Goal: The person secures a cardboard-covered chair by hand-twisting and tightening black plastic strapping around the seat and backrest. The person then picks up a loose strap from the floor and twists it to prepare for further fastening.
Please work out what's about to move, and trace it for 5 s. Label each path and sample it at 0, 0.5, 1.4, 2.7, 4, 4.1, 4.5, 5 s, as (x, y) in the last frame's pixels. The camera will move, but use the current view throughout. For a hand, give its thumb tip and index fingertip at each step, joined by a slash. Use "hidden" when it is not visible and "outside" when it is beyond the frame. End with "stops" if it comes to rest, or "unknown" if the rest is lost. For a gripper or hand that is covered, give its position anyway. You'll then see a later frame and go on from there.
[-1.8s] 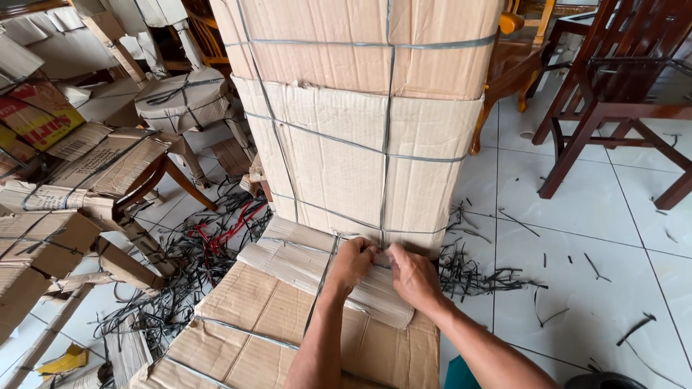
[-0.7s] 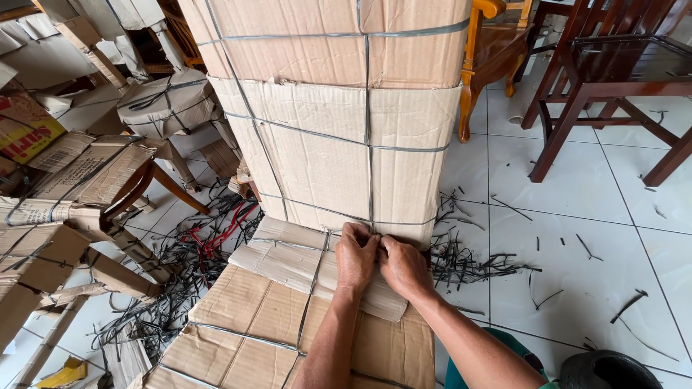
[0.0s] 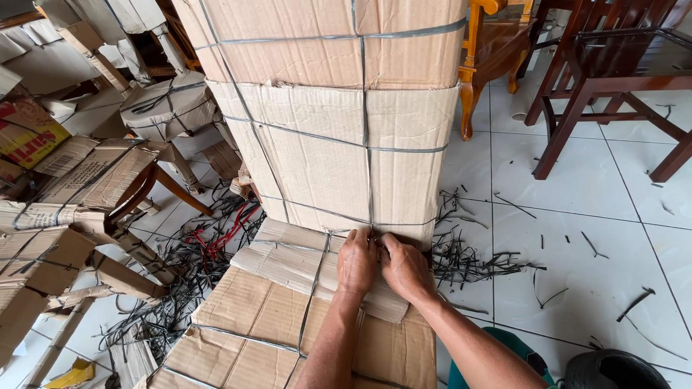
left hand: (371, 241)/(371, 236) (369, 235)/(372, 235) (369, 245)/(370, 245) (379, 249)/(379, 255) (375, 251)/(372, 249) stops
right hand: (380, 251)/(381, 251) (382, 251)/(374, 249) (380, 251)/(376, 251) (384, 264)/(386, 265) (383, 246)/(382, 252) (382, 249)/(378, 253) (382, 243)/(375, 245) (388, 249)/(381, 243)

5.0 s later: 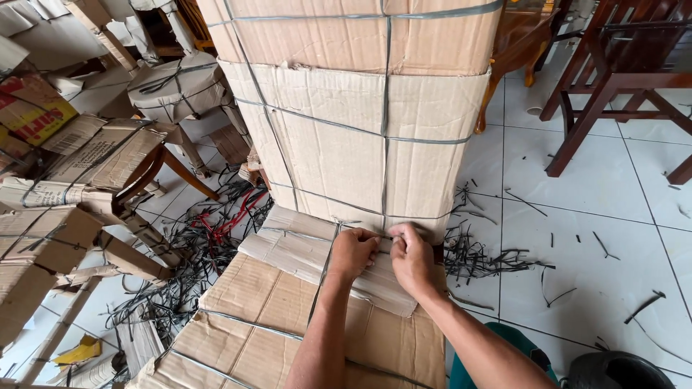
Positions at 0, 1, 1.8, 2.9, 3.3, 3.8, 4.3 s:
right hand: (398, 242)/(391, 235) (388, 238)/(390, 241) (396, 234)/(383, 224) (400, 246)/(397, 247) (393, 246)/(394, 245) (396, 242)/(391, 245) (394, 240)/(387, 243)

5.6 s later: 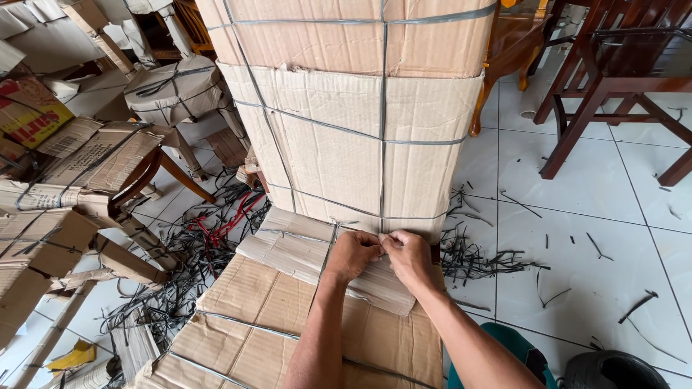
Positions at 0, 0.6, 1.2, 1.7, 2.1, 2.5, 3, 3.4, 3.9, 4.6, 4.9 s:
knotted black plastic strap: (382, 217) (382, 217) (382, 218) (382, 217) (382, 216) (382, 217) (384, 217) (384, 216) (374, 162) stops
left hand: (385, 249)/(383, 245) (380, 244)/(378, 240) (385, 242)/(382, 243) (381, 245)/(380, 243) (375, 240)/(376, 236) (377, 240)/(368, 225) (379, 241)/(369, 224) (365, 234)/(361, 223) (358, 217)/(343, 203) (381, 258)/(355, 214) (222, 311)/(181, 308)
right hand: (384, 240)/(381, 241) (389, 243)/(382, 238) (387, 247)/(381, 238) (386, 236)/(385, 236) (387, 239)/(384, 238) (388, 240)/(384, 239) (389, 239)/(386, 237) (399, 244)/(395, 243) (395, 267)/(394, 255) (404, 288)/(401, 270) (426, 320)/(443, 300)

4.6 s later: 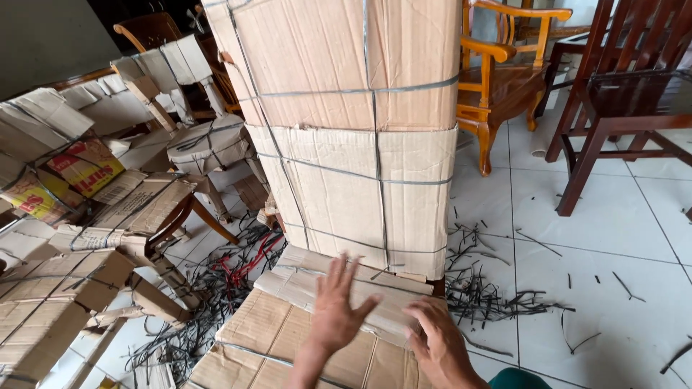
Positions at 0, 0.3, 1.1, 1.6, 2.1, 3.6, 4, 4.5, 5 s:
cardboard-wrapped chair: (351, 232) (351, 232) (345, 235) (348, 234) (336, 225) (329, 248) (316, 255) (310, 259) (315, 265)
left hand: (382, 298)/(358, 255) (234, 350)/(198, 346) (276, 329)/(246, 336) (289, 358)/(260, 343) (279, 355)/(275, 338) outside/(287, 386) (218, 387)/(231, 376) outside outside
right hand: (406, 329)/(403, 311) (430, 363)/(450, 343) (440, 268)/(432, 265) (453, 270)/(457, 271) (445, 279)/(446, 273) (392, 344)/(382, 338) outside/(332, 369) outside/(325, 374) outside

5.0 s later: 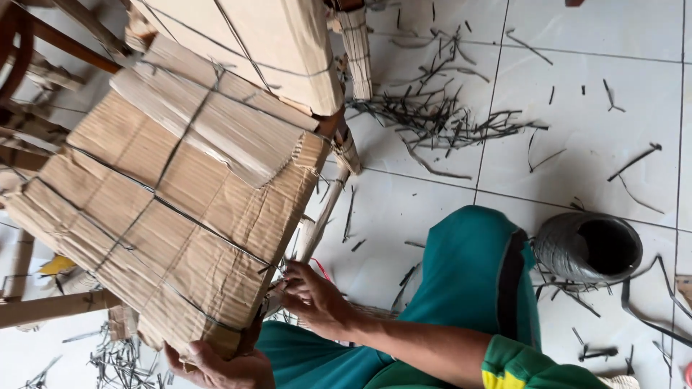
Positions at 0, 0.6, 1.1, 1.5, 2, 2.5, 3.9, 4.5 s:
cardboard-wrapped chair: (211, 119) (212, 185) (203, 204) (196, 202) (162, 190) stops
long black plastic strap: hidden (416, 261) (392, 295) (398, 207) (393, 246) (291, 257) (235, 275) (307, 238)
left hand: (247, 312)/(192, 340) (217, 328)/(189, 340) (191, 353)/(165, 335) (203, 368)/(185, 346) (350, 282)/(321, 258) (166, 335)/(180, 338) (107, 381)/(135, 376) outside
right hand: (285, 302)/(287, 260) (406, 280)/(392, 272) (368, 311)/(368, 317) (402, 199)/(403, 202) (376, 230)/(377, 241) (396, 211)/(397, 217) (301, 288)/(289, 277) (376, 239)/(377, 249)

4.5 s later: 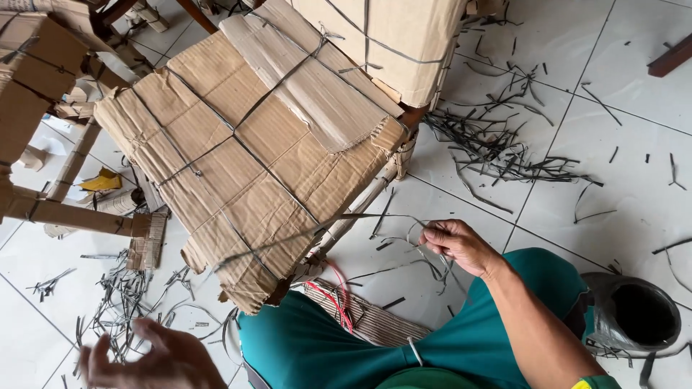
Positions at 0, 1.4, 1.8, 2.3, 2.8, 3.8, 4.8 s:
long black plastic strap: (357, 216) (418, 241) (430, 233) (432, 230) (423, 234) (424, 260) (407, 254)
left hand: (148, 319)/(121, 329) (404, 259)/(411, 265) (405, 253)/(409, 261) (430, 234)/(435, 244) (419, 227)/(424, 234) (408, 274)/(414, 280) (388, 235)/(396, 240)
right hand: (425, 235)/(422, 245) (450, 224)/(447, 231) (473, 211)/(474, 218) (449, 221)/(441, 225) (439, 235)/(432, 242) (498, 196)/(491, 205) (416, 289)/(422, 295)

